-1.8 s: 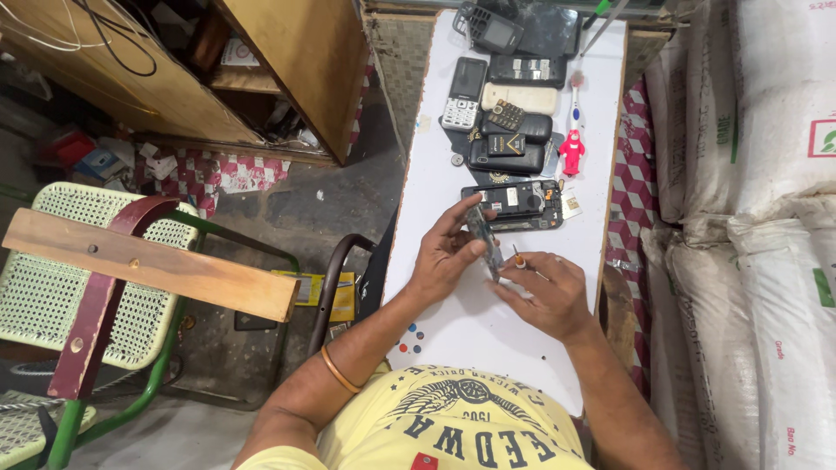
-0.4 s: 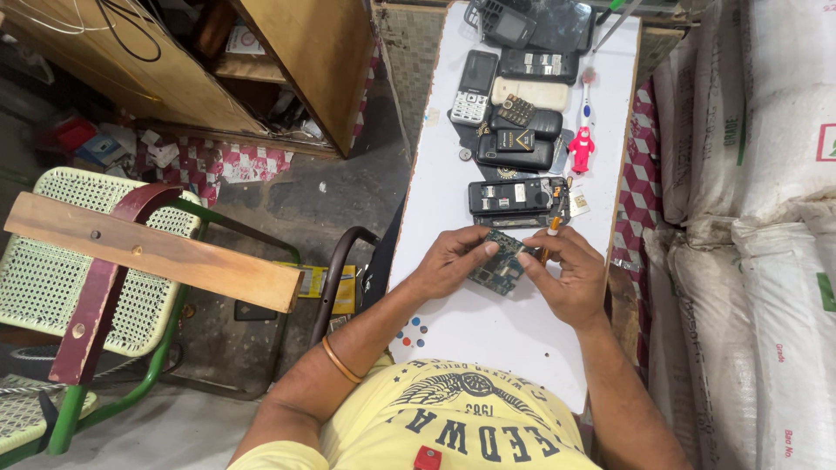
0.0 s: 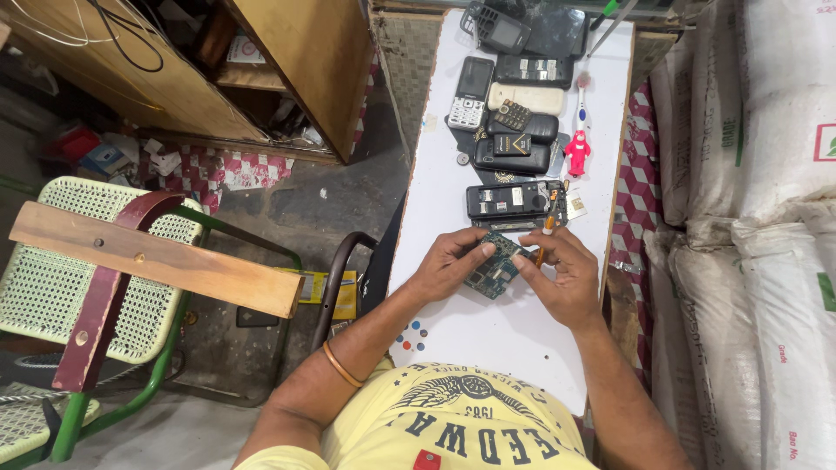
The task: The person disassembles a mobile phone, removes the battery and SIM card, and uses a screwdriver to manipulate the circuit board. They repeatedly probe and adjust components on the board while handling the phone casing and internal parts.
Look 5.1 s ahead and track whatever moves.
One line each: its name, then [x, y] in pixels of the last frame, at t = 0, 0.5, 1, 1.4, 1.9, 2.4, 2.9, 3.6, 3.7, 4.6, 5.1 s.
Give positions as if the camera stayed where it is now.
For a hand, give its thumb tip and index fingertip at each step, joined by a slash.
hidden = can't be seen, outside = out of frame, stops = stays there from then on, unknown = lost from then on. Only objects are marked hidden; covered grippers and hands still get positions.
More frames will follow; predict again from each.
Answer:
small orange screwdriver: [546, 234] [541, 235] [541, 234] [539, 238] [536, 235] [535, 235] [550, 231] [554, 240] [552, 241] [549, 251] [546, 254]
left hand: [489, 249]/[502, 250] [491, 251]/[503, 250] [492, 254]/[504, 252] [492, 253]/[504, 251] [495, 257]/[505, 256] [495, 258]/[505, 256] [494, 254]/[508, 243] [496, 260]/[499, 239] [496, 259]/[499, 241] [501, 270]/[499, 246] [501, 270]/[498, 254]

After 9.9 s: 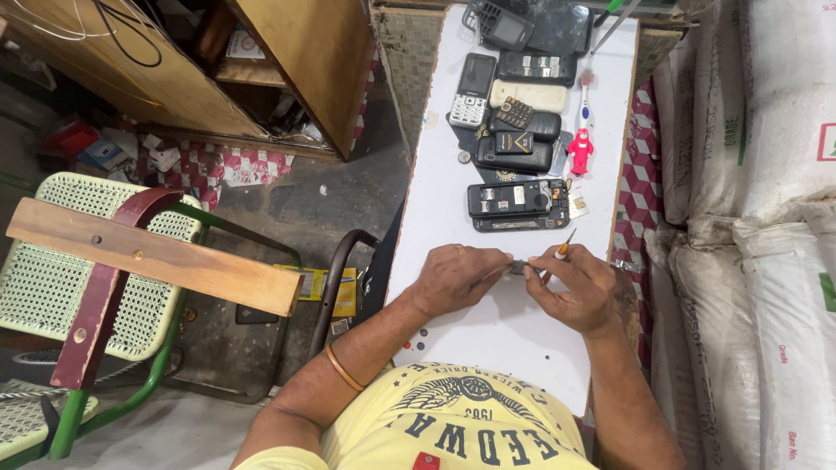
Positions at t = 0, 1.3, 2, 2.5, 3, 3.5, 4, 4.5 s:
green phone circuit board: [516, 266] [515, 270] [490, 232] [504, 252] [508, 247] [511, 248] [505, 253] [503, 257]
small orange screwdriver: [559, 255] [549, 259] [564, 240] [541, 246] [549, 238] [544, 239] [536, 245] [535, 252]
left hand: [504, 273]/[507, 259] [503, 274]/[507, 260] [469, 224]/[462, 202] [484, 243]/[483, 219] [484, 243]/[485, 211] [483, 238]/[487, 213] stops
right hand: [528, 265]/[534, 255] [530, 268]/[525, 259] [530, 256]/[540, 236] [515, 267]/[524, 255] [528, 256]/[533, 253] [526, 259]/[530, 261] [516, 269]/[526, 273] [514, 272]/[526, 277]

